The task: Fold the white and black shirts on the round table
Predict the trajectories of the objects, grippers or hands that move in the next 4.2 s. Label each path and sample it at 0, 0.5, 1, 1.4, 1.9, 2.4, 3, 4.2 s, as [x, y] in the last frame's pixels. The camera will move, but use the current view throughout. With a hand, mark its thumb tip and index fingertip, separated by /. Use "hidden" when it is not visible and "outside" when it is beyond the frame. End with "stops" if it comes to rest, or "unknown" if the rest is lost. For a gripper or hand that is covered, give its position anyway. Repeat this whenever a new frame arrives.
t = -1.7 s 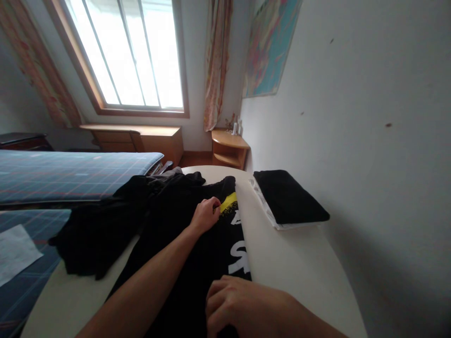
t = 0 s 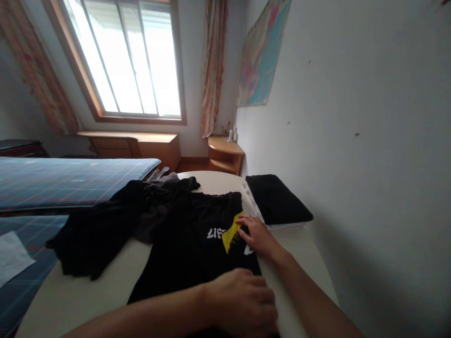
left hand: [272, 327]/[264, 317] [227, 241]/[232, 234] [226, 234]/[231, 229] [223, 232]/[229, 225] [223, 231]/[229, 224] [222, 232]/[229, 225] [222, 230]/[224, 225] [186, 210]/[186, 207]
right hand: [239, 230]/[236, 224] [234, 193]/[234, 189] [232, 187]/[234, 189] [231, 191]/[227, 190] [228, 187]/[229, 191] [234, 193]/[231, 190] [217, 197]/[219, 194] [219, 198]/[227, 191]

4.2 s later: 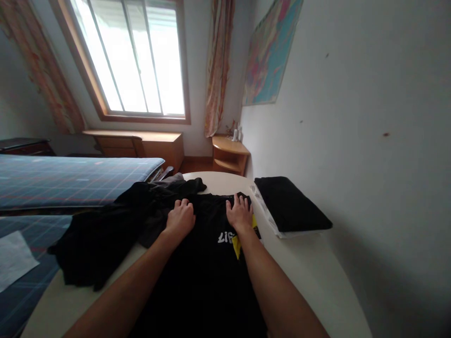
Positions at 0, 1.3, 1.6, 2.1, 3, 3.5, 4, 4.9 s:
black T-shirt with yellow and white print: [206, 276] [220, 282] [228, 282] [217, 280] [218, 279] [220, 273] [224, 270] [224, 271]
left hand: [194, 214]/[193, 211] outside [283, 330]/[278, 322] [199, 229]/[197, 228] [169, 209]/[162, 194] [166, 211]/[169, 201] [197, 230]/[202, 216] [184, 245]/[185, 238]
right hand: [228, 201]/[236, 194] [264, 213]/[258, 211] [258, 216]/[252, 217] [225, 209]/[223, 206] [194, 231]/[196, 213] [194, 213]/[195, 201] [201, 194]/[201, 199] [200, 200]/[200, 202]

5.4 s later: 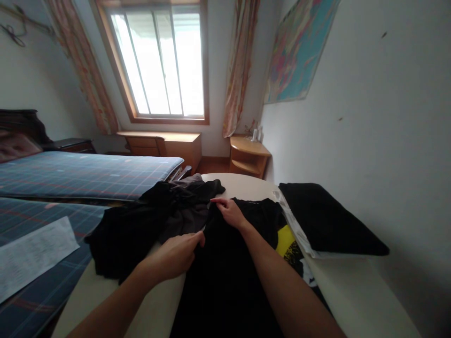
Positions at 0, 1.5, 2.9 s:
left hand: [187, 252]/[201, 248] [202, 228]/[201, 232] [214, 248]/[210, 249]
right hand: [217, 204]/[210, 201] [210, 212]/[204, 203] [208, 225]/[209, 204]

